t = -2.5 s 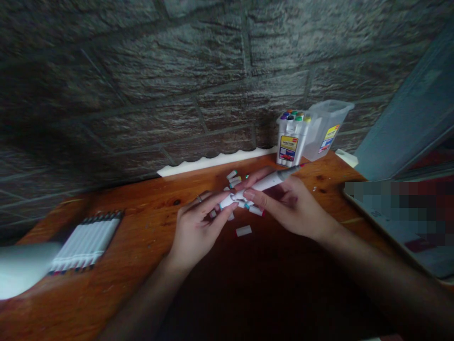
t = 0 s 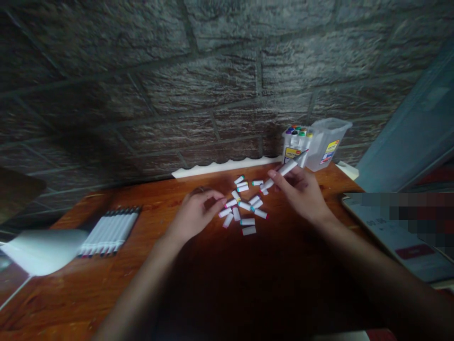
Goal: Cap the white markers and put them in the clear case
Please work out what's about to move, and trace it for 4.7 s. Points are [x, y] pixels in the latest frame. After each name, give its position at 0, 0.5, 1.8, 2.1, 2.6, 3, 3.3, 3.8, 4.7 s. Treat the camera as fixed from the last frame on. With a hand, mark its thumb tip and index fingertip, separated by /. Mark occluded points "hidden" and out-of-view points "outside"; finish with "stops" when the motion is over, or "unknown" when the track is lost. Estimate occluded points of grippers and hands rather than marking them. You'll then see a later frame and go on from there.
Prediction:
white marker with pink tips: [285, 170] [284, 173] [280, 178] [290, 173] [286, 175] [284, 183] [284, 178] [277, 183] [274, 189]
white cap with pink end: [236, 214] [236, 216] [223, 190] [224, 136] [208, 189] [222, 204] [227, 202] stops
left hand: [226, 202]/[227, 203] [233, 221]/[247, 218] [229, 196]/[227, 188] [228, 137]/[238, 144] [218, 199]/[214, 188] [231, 210]/[234, 198] [233, 209]/[233, 194] [233, 209]/[231, 198] [232, 208]/[231, 198]
right hand: [270, 176]/[273, 179] [270, 175]/[273, 180] [267, 180]/[271, 186] [279, 170]/[284, 182] [267, 175]/[275, 187] [267, 181]/[271, 178] [275, 173]/[272, 188] [264, 184]/[262, 184] [264, 190]/[257, 189]

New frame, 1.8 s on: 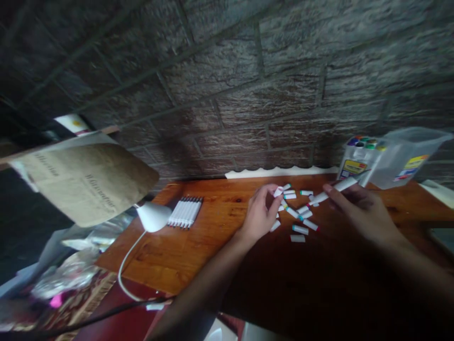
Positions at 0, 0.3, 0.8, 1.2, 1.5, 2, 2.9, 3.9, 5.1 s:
white marker with pink tips: [339, 188] [352, 183] [347, 185] [345, 193] [345, 188] [335, 192] [332, 197] [322, 214] [272, 173]
white cap with pink end: [278, 191] [280, 143] [266, 188] [280, 203] [280, 202] [281, 201] [280, 202] [288, 218] hidden
left hand: [280, 197]/[279, 190] [283, 144]/[290, 150] [270, 198]/[266, 189] [283, 210]/[286, 200] [283, 209]/[285, 196] [283, 210]/[283, 199] [282, 209]/[282, 200] [297, 227]/[298, 216] [267, 186]/[272, 190]
right hand: [324, 188]/[326, 194] [337, 179]/[342, 192] [325, 183]/[332, 195] [326, 188]/[328, 186] [335, 182]/[328, 197] [321, 191]/[317, 191] [321, 196]/[311, 195] [309, 201]/[315, 220] [299, 202]/[300, 203]

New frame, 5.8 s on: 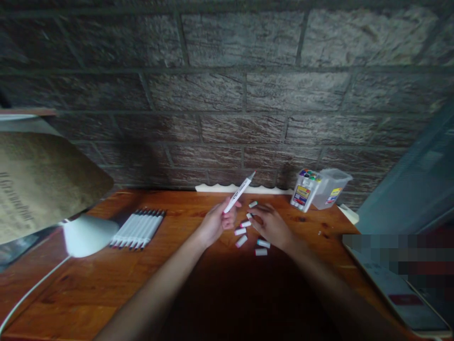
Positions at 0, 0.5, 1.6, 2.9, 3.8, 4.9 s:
white marker with pink tips: [236, 196] [244, 200] [260, 223] [250, 225] [244, 235] [262, 209]
white cap with pink end: hidden hidden [243, 228] [235, 224] [226, 233] [243, 213]
white cap with pink end: [245, 224] [257, 208] [281, 218] hidden [261, 239] [280, 205]
left hand: [233, 199]/[240, 207] [238, 203]/[244, 211] [256, 233]/[257, 236] [237, 201]/[246, 210] [220, 191]/[236, 204] [246, 219]/[244, 211]
right hand: [251, 219]/[246, 214] [259, 212]/[255, 201] [285, 195]/[279, 213] [260, 226]/[257, 233] [246, 241]/[246, 244] [273, 210]/[274, 199]

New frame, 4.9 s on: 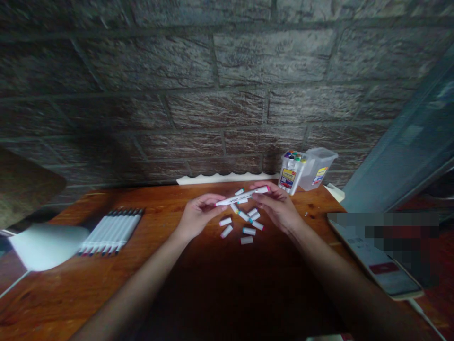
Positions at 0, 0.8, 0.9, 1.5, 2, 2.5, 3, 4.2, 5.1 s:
white marker with pink tips: [243, 196] [240, 194] [239, 193] [239, 193] [242, 195] [245, 194] [338, 123] hidden [298, 165]
white cap with pink end: [222, 203] [220, 200] [218, 200] [218, 198] [220, 201] [228, 205] [311, 139] hidden hidden
white cap with pink end: [263, 189] [259, 187] [258, 186] [258, 186] [261, 188] [263, 181] [372, 100] hidden [304, 152]
left hand: [227, 209]/[225, 200] [227, 207]/[224, 199] [227, 207]/[223, 198] [225, 205]/[220, 196] [227, 207]/[222, 198] [232, 211]/[229, 202] [224, 203]/[227, 202] stops
right hand: [254, 196]/[255, 185] [262, 185]/[261, 184] [261, 185]/[260, 184] [262, 185]/[260, 187] [262, 184]/[260, 186] [260, 185]/[258, 184] [352, 107]/[367, 97] unknown

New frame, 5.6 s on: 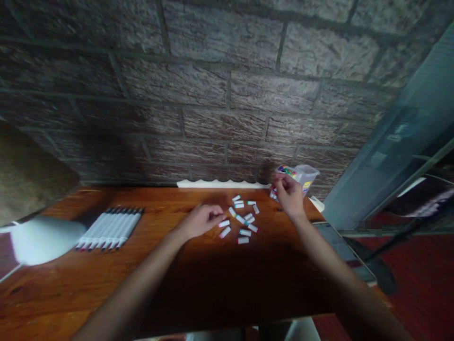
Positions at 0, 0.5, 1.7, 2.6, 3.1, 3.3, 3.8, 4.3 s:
white marker with green tips: [131, 228] [131, 228] [199, 207] [232, 218] [238, 216] [252, 205] [232, 216] [232, 216]
left hand: [226, 216]/[224, 221] [183, 204]/[176, 205] [199, 206]/[199, 194] [231, 214]/[231, 197] [235, 211]/[235, 199] [228, 203]/[228, 199] [233, 208]/[231, 211] [232, 205]/[230, 208]
right hand: [277, 177]/[272, 176] [255, 206]/[251, 205] [257, 206]/[254, 204] [237, 226]/[245, 223] [242, 223]/[250, 219] [250, 209]/[257, 208] [245, 215]/[251, 217] [254, 207]/[250, 203]

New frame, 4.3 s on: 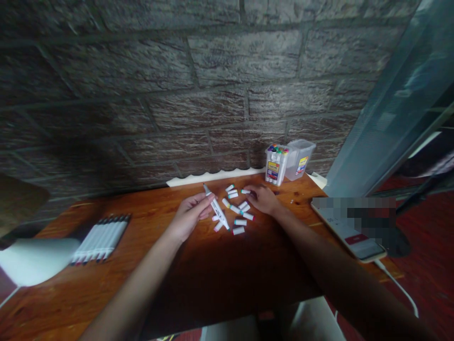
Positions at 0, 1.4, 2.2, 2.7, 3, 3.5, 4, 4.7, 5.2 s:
white marker with green tips: [217, 208] [221, 224] [191, 210] [187, 197] [180, 195] [176, 195] [180, 192] [201, 205] [209, 204]
white cap with green end: [245, 191] [230, 200] [175, 197] [175, 183] [171, 179] [169, 179] [170, 177] [198, 183] [201, 186]
white cap with green end: [230, 188] [230, 188] [230, 188] [230, 188] [230, 188] [228, 189] [224, 192] [215, 197] [217, 204]
left hand: [215, 197]/[216, 200] [229, 215]/[233, 217] [167, 185]/[178, 211] [181, 187]/[188, 186] [186, 186]/[185, 180] [188, 184]/[188, 184] [189, 185]/[187, 183] [211, 198]/[214, 193] [216, 199]/[216, 194]
right hand: [248, 194]/[243, 190] [236, 204]/[231, 195] [240, 193]/[238, 193] [242, 188]/[238, 185] [228, 189]/[224, 184] [227, 195]/[229, 195] unknown

